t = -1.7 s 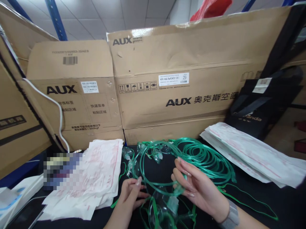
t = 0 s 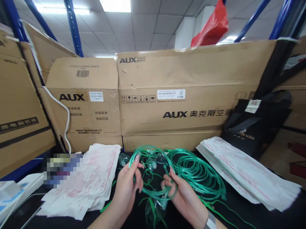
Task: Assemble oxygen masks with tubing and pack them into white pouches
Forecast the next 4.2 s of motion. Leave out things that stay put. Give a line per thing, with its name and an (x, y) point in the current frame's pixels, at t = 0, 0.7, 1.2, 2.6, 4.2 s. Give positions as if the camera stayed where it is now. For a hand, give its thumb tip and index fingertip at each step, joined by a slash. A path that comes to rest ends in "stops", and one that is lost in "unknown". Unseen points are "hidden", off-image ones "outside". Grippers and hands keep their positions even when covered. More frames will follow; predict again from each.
oxygen mask with coiled green tubing: (152, 178) (147, 181) (158, 177) (147, 184) (161, 179)
white pouch: (88, 180) (88, 180) (88, 180) (89, 167) hidden
left hand: (140, 158)/(144, 168) (135, 170)/(138, 177) (139, 186)/(140, 179) (78, 179)/(85, 177) unknown
right hand: (168, 169)/(168, 171) (159, 175)/(159, 190) (172, 163)/(177, 176) (158, 176)/(165, 183) (170, 167)/(177, 177)

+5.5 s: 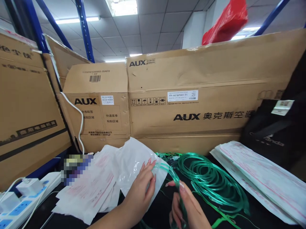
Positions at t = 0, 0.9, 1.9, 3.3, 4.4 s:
oxygen mask with coiled green tubing: (173, 186) (161, 200) (153, 193) (145, 189) (133, 194)
white pouch: (136, 169) (140, 181) (139, 183) (136, 190) (135, 195)
left hand: (154, 179)/(160, 174) (168, 200)/(176, 197) (160, 181)/(166, 176) (160, 172)/(161, 163) (152, 162)/(153, 170)
right hand: (179, 182)/(167, 182) (170, 183)/(172, 187) (172, 196)/(170, 170) (166, 204)/(162, 179) (170, 192)/(172, 180)

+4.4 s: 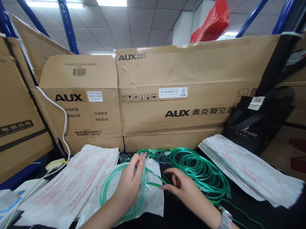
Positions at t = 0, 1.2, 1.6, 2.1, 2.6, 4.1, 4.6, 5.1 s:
oxygen mask with coiled green tubing: (125, 193) (142, 185) (149, 185) (140, 183) (142, 191) (131, 207) (138, 228) outside
white pouch: (127, 194) (141, 184) (152, 183) (150, 205) outside (108, 211) hidden hidden
left hand: (144, 159)/(146, 167) (175, 186)/(182, 177) (178, 191)/(185, 185) (152, 163)/(157, 168) (155, 169)/(162, 170) outside (130, 156)/(135, 166) (167, 180)/(167, 164)
right hand: (162, 186)/(164, 174) (161, 198)/(153, 191) (163, 201)/(150, 197) (166, 189)/(162, 185) (171, 205)/(157, 192) unknown

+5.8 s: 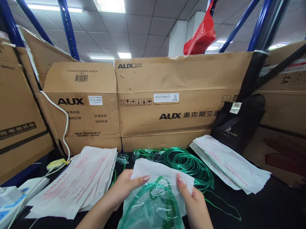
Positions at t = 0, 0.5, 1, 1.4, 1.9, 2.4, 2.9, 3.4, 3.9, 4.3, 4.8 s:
oxygen mask with coiled green tubing: (153, 207) (157, 207) (253, 142) hidden hidden hidden hidden hidden hidden hidden hidden
white pouch: (155, 197) (160, 195) (256, 142) (234, 158) (234, 157) (230, 156) (228, 159) stops
clear green oxygen mask: hidden (134, 172) (134, 172) (134, 172) (134, 172) (134, 172) (134, 172) (134, 172) (134, 172) (134, 172) (136, 181)
left hand: (149, 177)/(152, 180) (144, 172)/(150, 182) (135, 177)/(139, 179) (135, 179)/(139, 181) (134, 178)/(139, 181) (135, 179)/(138, 182) (137, 182)/(140, 185) unknown
right hand: (175, 176)/(169, 180) (174, 185)/(173, 188) (237, 158)/(232, 151) (199, 144)/(200, 140) (206, 153)/(214, 142) (198, 150)/(206, 143) (159, 175)/(156, 167) (167, 171)/(165, 159) (156, 183)/(155, 167) (152, 189)/(148, 183) (155, 179)/(152, 179)

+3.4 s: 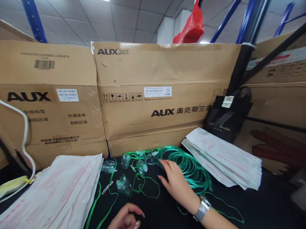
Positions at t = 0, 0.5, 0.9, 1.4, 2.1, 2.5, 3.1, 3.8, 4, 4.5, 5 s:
clear green oxygen mask: (124, 185) (124, 185) (122, 187) (126, 196) (129, 207) (133, 208) (132, 220) (141, 215) (143, 216) (145, 219) (133, 214)
green elastic strap: (147, 186) (147, 186) (147, 186) (147, 186) (147, 186) (147, 186) (147, 186) (147, 186) (147, 186) (152, 193) (152, 193)
right hand: (162, 176)/(159, 162) (151, 194)/(149, 174) (147, 202)/(142, 195) (150, 189)/(146, 189) (148, 192)/(143, 183) (146, 199)/(141, 186) (143, 217)/(136, 206) (163, 171)/(159, 165) (175, 169)/(174, 170) (157, 189)/(152, 180) (159, 189)/(159, 191)

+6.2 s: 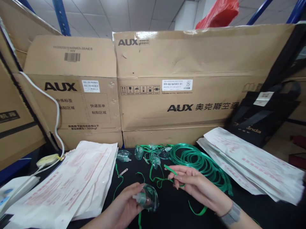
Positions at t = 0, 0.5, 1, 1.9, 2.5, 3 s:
clear green oxygen mask: (148, 198) (149, 197) (148, 200) (147, 211) (144, 215) (145, 215)
green elastic strap: (167, 179) (169, 168) (166, 172) (161, 193) (158, 192) (158, 193)
left hand: (142, 184)/(141, 185) (143, 186)/(144, 188) (144, 186)/(144, 188) (149, 193)/(146, 200) (152, 193)/(149, 208) (151, 192)/(148, 208)
right hand: (177, 176)/(169, 168) (183, 160)/(178, 162) (170, 175)/(174, 174) (156, 196)/(159, 202) (152, 198)/(155, 204) (151, 198)/(157, 205)

